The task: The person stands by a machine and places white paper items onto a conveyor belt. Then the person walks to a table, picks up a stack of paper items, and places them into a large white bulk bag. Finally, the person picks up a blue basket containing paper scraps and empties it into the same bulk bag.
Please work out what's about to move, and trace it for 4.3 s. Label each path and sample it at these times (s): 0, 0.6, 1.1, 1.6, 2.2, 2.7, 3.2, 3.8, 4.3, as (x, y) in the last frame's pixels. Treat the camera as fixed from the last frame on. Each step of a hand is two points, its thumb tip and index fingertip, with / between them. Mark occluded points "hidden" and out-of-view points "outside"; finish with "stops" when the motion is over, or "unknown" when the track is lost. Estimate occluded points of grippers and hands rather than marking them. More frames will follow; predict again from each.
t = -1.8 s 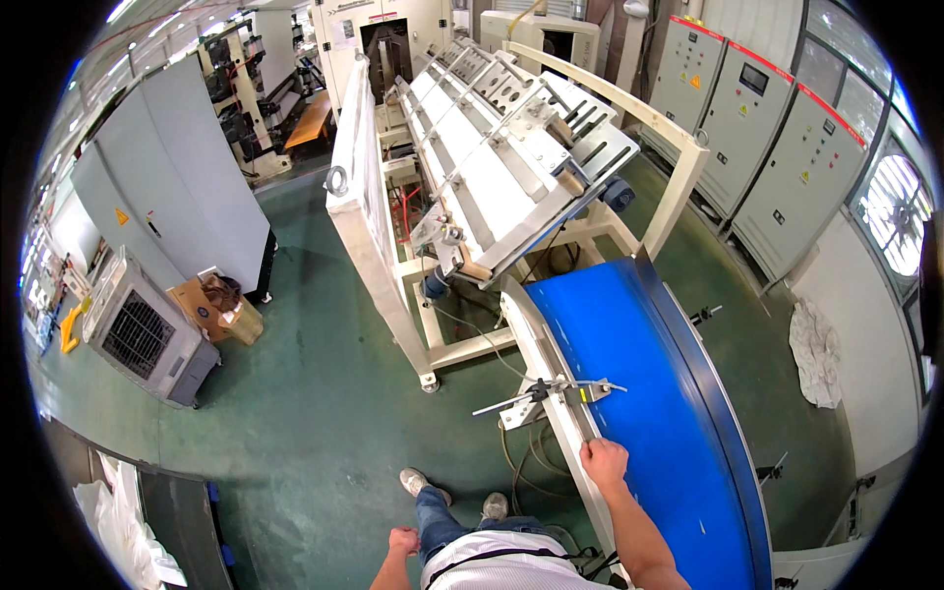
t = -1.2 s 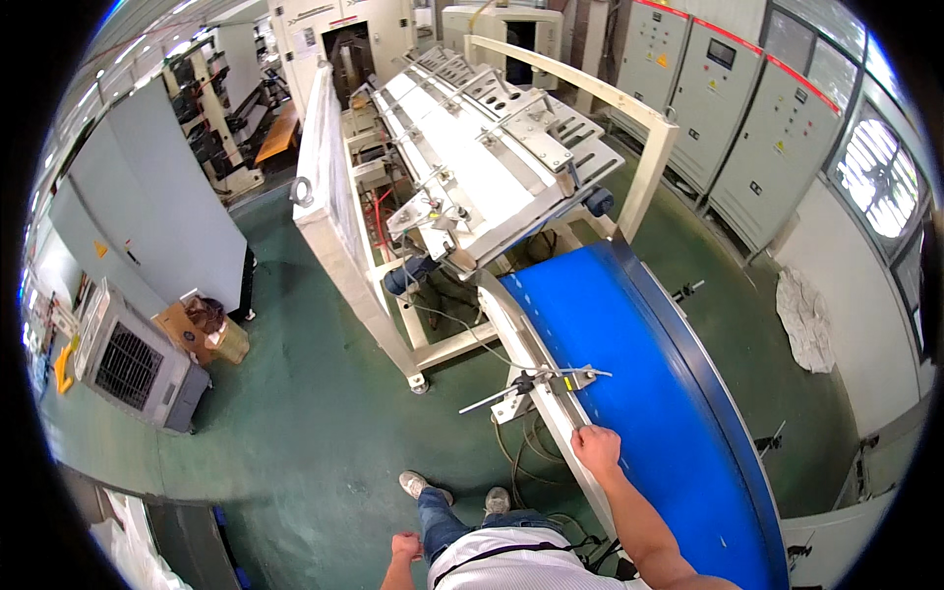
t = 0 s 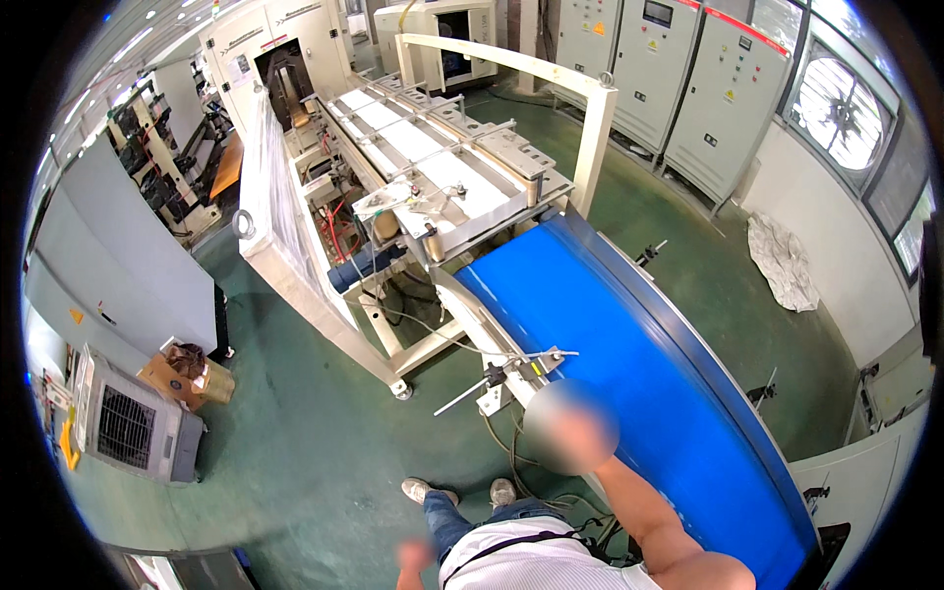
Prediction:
long white paper stack: (411, 150) (411, 150) (411, 150) (411, 150) (611, 367) (632, 360) (661, 392) (732, 465) (763, 501)
left hand: (425, 547)/(421, 545) (424, 546)/(418, 539) (405, 548)/(409, 551) (396, 546)/(398, 549) (405, 530)/(402, 531) (410, 547)/(405, 544) (419, 565)/(417, 569) (403, 562)/(398, 556) (395, 549)/(392, 545)
right hand: (556, 424)/(557, 413) (555, 424)/(559, 418) (638, 357)/(629, 363) (723, 360)/(706, 363) (743, 506)/(744, 516) (666, 403)/(682, 387) (586, 380)/(593, 358) (641, 399)/(650, 396) (644, 437)/(648, 440)

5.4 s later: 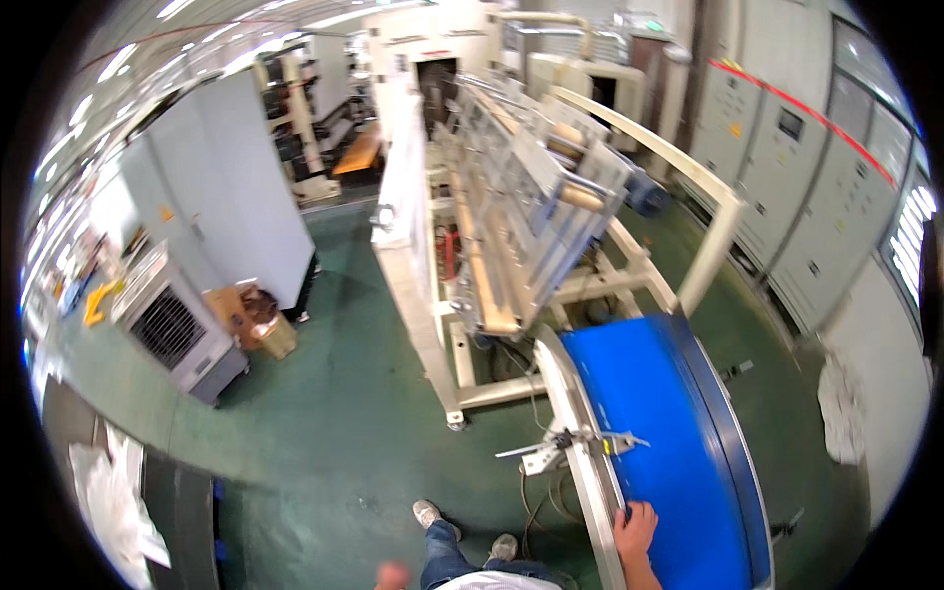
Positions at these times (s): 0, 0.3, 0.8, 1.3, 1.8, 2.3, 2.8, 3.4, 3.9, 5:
left hand: (403, 567)/(400, 569) (417, 571)/(417, 576) (417, 567)/(420, 570) (424, 564)/(426, 569) (425, 563)/(426, 568) (425, 568)/(428, 576) (424, 567)/(426, 573) stops
right hand: (619, 515)/(631, 507) (606, 527)/(609, 519) (602, 538)/(605, 533) stops

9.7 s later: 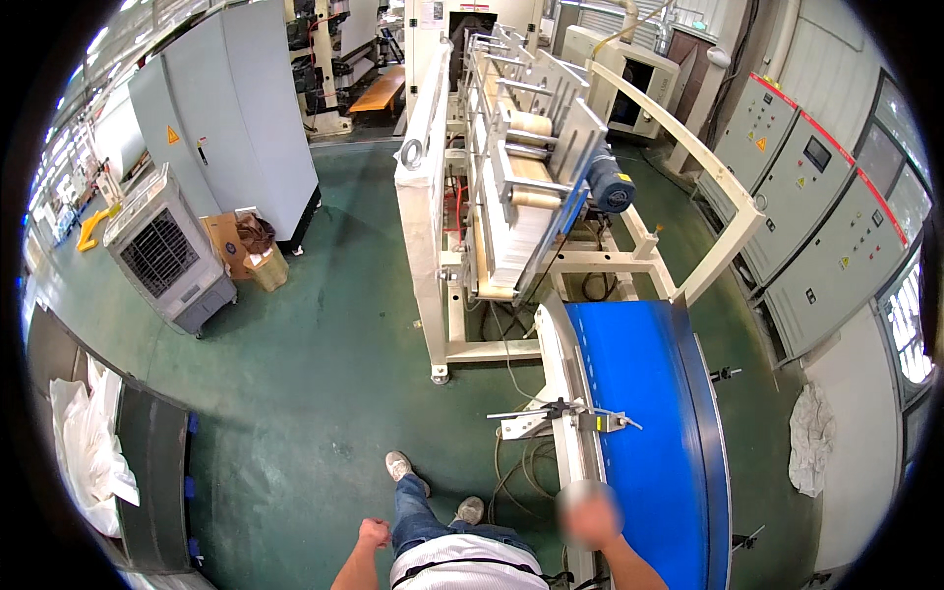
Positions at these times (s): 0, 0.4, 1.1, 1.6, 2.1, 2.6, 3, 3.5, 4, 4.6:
left hand: (387, 526)/(387, 527) (388, 525)/(388, 526) (387, 525)/(387, 525) (387, 526)/(387, 527) (383, 526)/(383, 525) (382, 527)/(382, 525) (378, 526)/(378, 522) (378, 531)/(375, 525) (363, 519)/(362, 520) (355, 502)/(356, 508)
right hand: (572, 516)/(576, 513) (569, 515)/(579, 514) (567, 515)/(577, 515) (566, 515)/(576, 515) (565, 516)/(576, 516) (565, 516)/(576, 516) (563, 515)/(574, 514) (567, 516)/(576, 516) (654, 472)/(660, 469) (729, 507)/(712, 509)

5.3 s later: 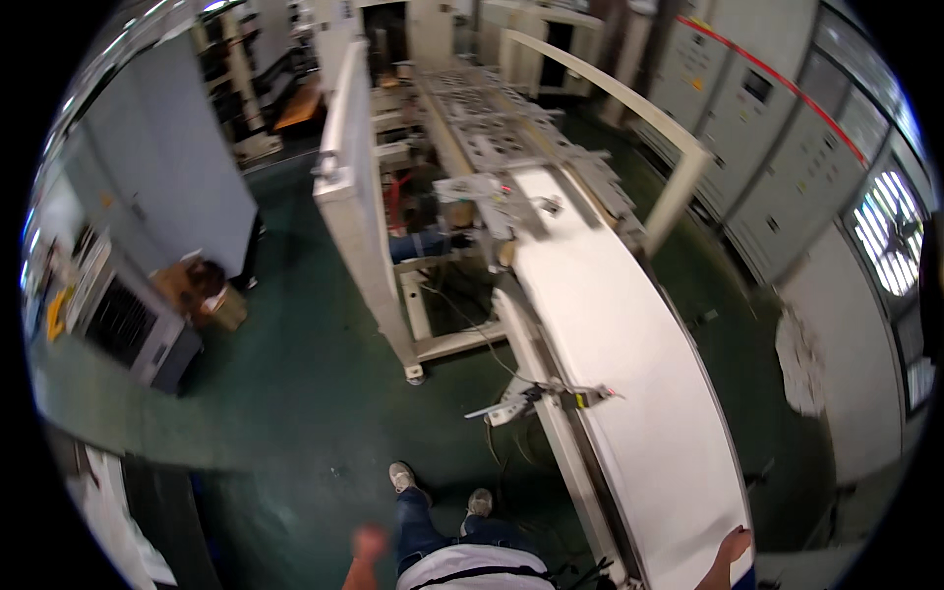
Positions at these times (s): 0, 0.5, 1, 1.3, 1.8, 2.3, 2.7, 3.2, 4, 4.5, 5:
long white paper stack: (642, 376) (657, 538) outside outside hidden hidden hidden hidden hidden hidden hidden
left hand: (381, 537)/(379, 535) (351, 569)/(357, 570) (318, 583)/(320, 579) (277, 534)/(282, 534) (240, 407)/(244, 412) (206, 279)/(206, 282) (228, 208)/(228, 212) (235, 182)/(238, 184) (242, 128)/(242, 130) (252, 118)/(251, 119) (285, 77)/(283, 79)
right hand: (742, 525)/(738, 534) (409, 453)/(425, 447) (284, 439)/(295, 434) (254, 388)/(262, 384) (246, 270)/(250, 274) (275, 228)/(274, 231) (283, 195)/(280, 201) (303, 134)/(304, 135) (291, 118)/(291, 120) (296, 85)/(296, 88) (298, 91)/(298, 94)

